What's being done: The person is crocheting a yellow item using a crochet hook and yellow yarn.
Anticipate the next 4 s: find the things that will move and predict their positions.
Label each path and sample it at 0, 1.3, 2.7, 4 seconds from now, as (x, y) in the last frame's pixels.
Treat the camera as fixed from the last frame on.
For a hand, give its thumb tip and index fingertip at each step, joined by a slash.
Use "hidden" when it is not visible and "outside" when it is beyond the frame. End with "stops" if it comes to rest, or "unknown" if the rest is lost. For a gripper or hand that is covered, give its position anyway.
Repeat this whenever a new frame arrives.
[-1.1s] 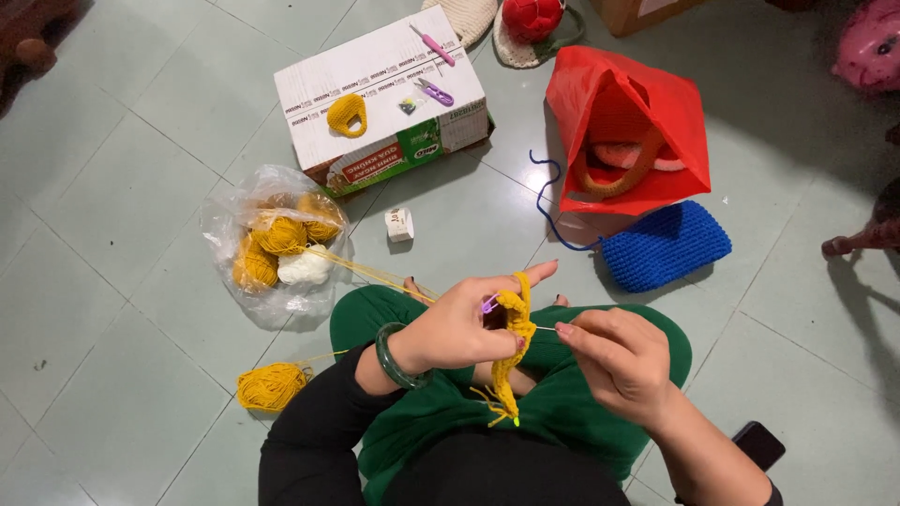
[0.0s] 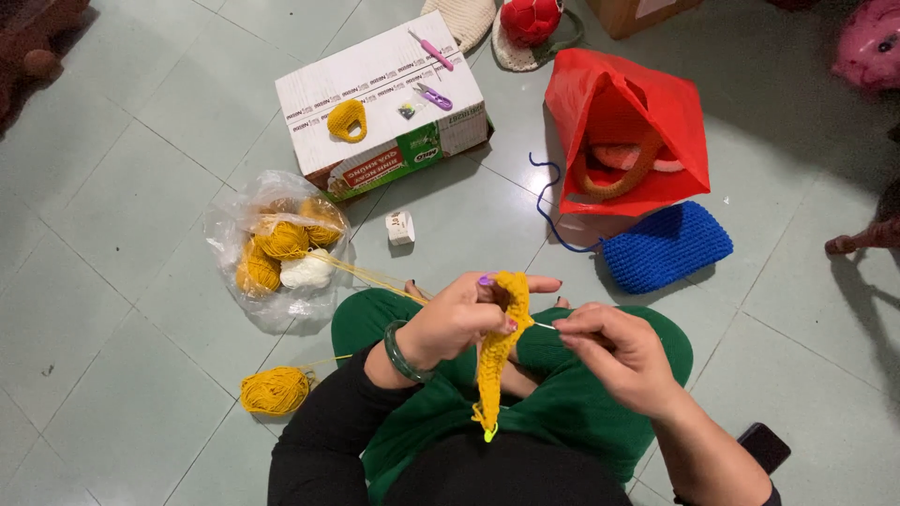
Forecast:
yellow crochet piece: (499, 342) (538, 328) (516, 316) (511, 335)
yellow-handled crochet hook: (551, 327) (558, 311) (531, 338) (563, 350)
left hand: (500, 326)/(552, 288) (544, 327)/(530, 325) (502, 337)/(508, 325) (508, 360)/(520, 326)
right hand: (572, 345)/(557, 331) (574, 318)/(551, 290) (572, 339)/(525, 333) (564, 355)/(529, 331)

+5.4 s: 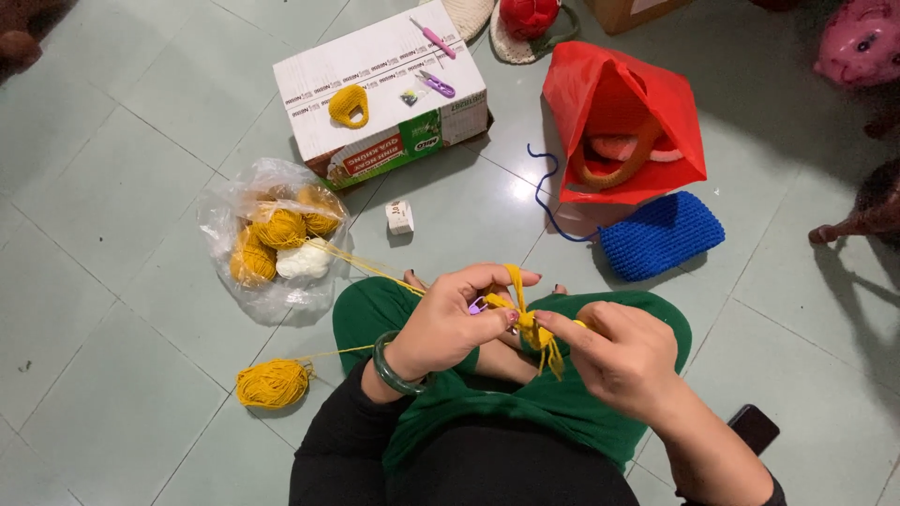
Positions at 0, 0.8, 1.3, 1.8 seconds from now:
yellow-handled crochet hook: (571, 325) (552, 314) (551, 316) (577, 324)
left hand: (515, 315)/(520, 295) (503, 318)/(519, 296) (517, 324)/(541, 273) (521, 320)/(542, 271)
right hand: (580, 326)/(542, 312) (575, 342)/(543, 311) (563, 340)/(538, 311) (573, 327)/(547, 301)

